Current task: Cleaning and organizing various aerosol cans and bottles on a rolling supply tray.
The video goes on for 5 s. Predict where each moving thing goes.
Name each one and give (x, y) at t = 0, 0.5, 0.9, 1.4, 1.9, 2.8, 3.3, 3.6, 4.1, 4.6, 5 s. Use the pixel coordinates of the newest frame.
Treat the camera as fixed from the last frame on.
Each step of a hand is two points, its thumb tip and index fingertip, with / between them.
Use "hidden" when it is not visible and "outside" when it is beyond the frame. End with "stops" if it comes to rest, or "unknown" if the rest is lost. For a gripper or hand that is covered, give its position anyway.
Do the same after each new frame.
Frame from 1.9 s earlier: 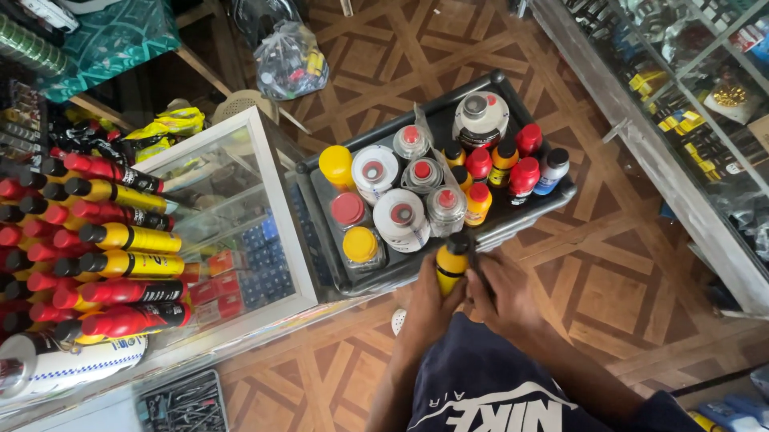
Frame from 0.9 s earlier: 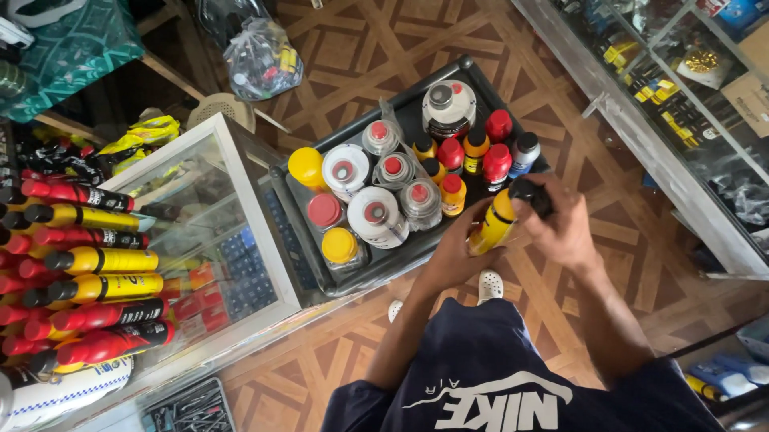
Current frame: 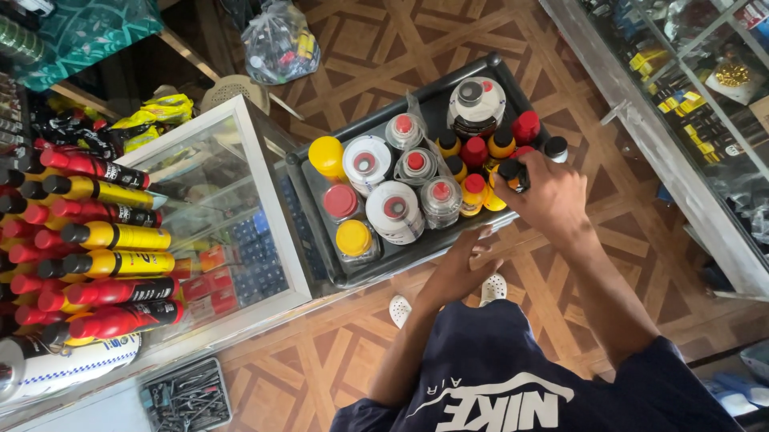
red bottle with black label: (473, 155) (473, 155) (473, 155) (473, 155) (473, 155) (470, 152) (473, 138) (544, 109) (532, 274) (477, 246) (473, 250)
small dark cleaning cloth: (520, 180) (510, 178) (511, 178) (509, 177) (510, 176) (495, 146) (485, 124) (595, 118) (587, 262) (486, 264) (482, 259)
left hand: (498, 267)/(491, 225) (498, 271)/(495, 234) (498, 272)/(494, 236) (501, 282)/(498, 245) (498, 289)/(496, 254) (488, 290)/(488, 258) (490, 293)/(478, 265) (479, 295)/(446, 257) (532, 313)/(526, 255) (492, 267)/(473, 231) (474, 259)/(464, 229)
right hand: (494, 176)/(523, 164) (485, 168)/(517, 171) (486, 180)/(519, 168) (496, 183)/(509, 157) (502, 181)/(513, 159) (480, 158)/(479, 141) (486, 132)/(493, 109) (599, 113)/(583, 82) (579, 269)/(539, 231) (469, 300)/(489, 251) (460, 304)/(483, 246)

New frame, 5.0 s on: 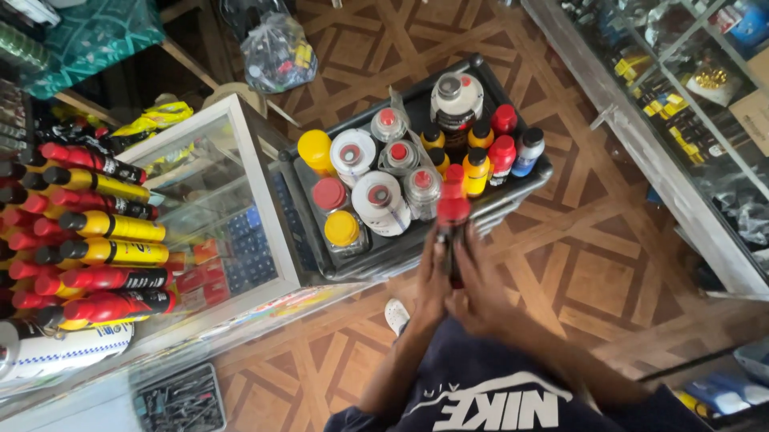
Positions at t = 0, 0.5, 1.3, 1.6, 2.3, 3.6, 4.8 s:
red bottle with black label: (453, 238) (437, 235) (443, 238) (441, 235) (439, 240) (418, 301) (433, 269)
small dark cleaning cloth: (461, 246) (453, 262) (451, 240) (449, 236) (446, 228) (462, 320) (464, 256)
left hand: (455, 247)/(447, 220) (441, 251)/(427, 219) (436, 247)/(430, 219) (444, 248)/(426, 219) (444, 253)/(434, 226) (421, 334)/(436, 304) (441, 283)/(437, 262)
right hand: (441, 291)/(462, 232) (435, 320)/(450, 243) (439, 303)/(450, 217) (435, 295)/(456, 220) (435, 290)/(448, 208) (440, 299)/(447, 305) (452, 283)/(458, 237)

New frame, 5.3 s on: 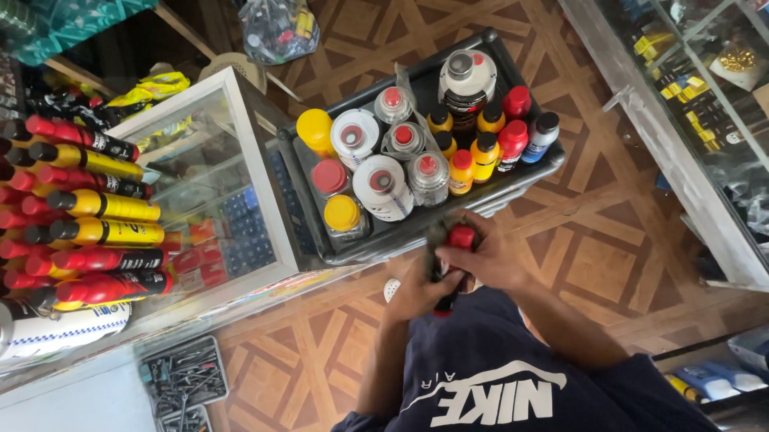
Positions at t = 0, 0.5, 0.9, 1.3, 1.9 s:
red bottle with black label: (452, 264) (445, 261) (447, 237) (466, 231) (499, 196)
small dark cleaning cloth: (440, 238) (447, 239) (511, 207) (508, 194) (532, 157)
left hand: (467, 284)/(460, 265) (467, 280)/(447, 249) (457, 242)/(455, 213) (476, 257)/(469, 204) (522, 250)/(509, 203)
right hand: (437, 258)/(439, 230) (442, 261)/(446, 232) (516, 190)/(504, 188) (493, 211)/(478, 171) (501, 185)/(500, 149)

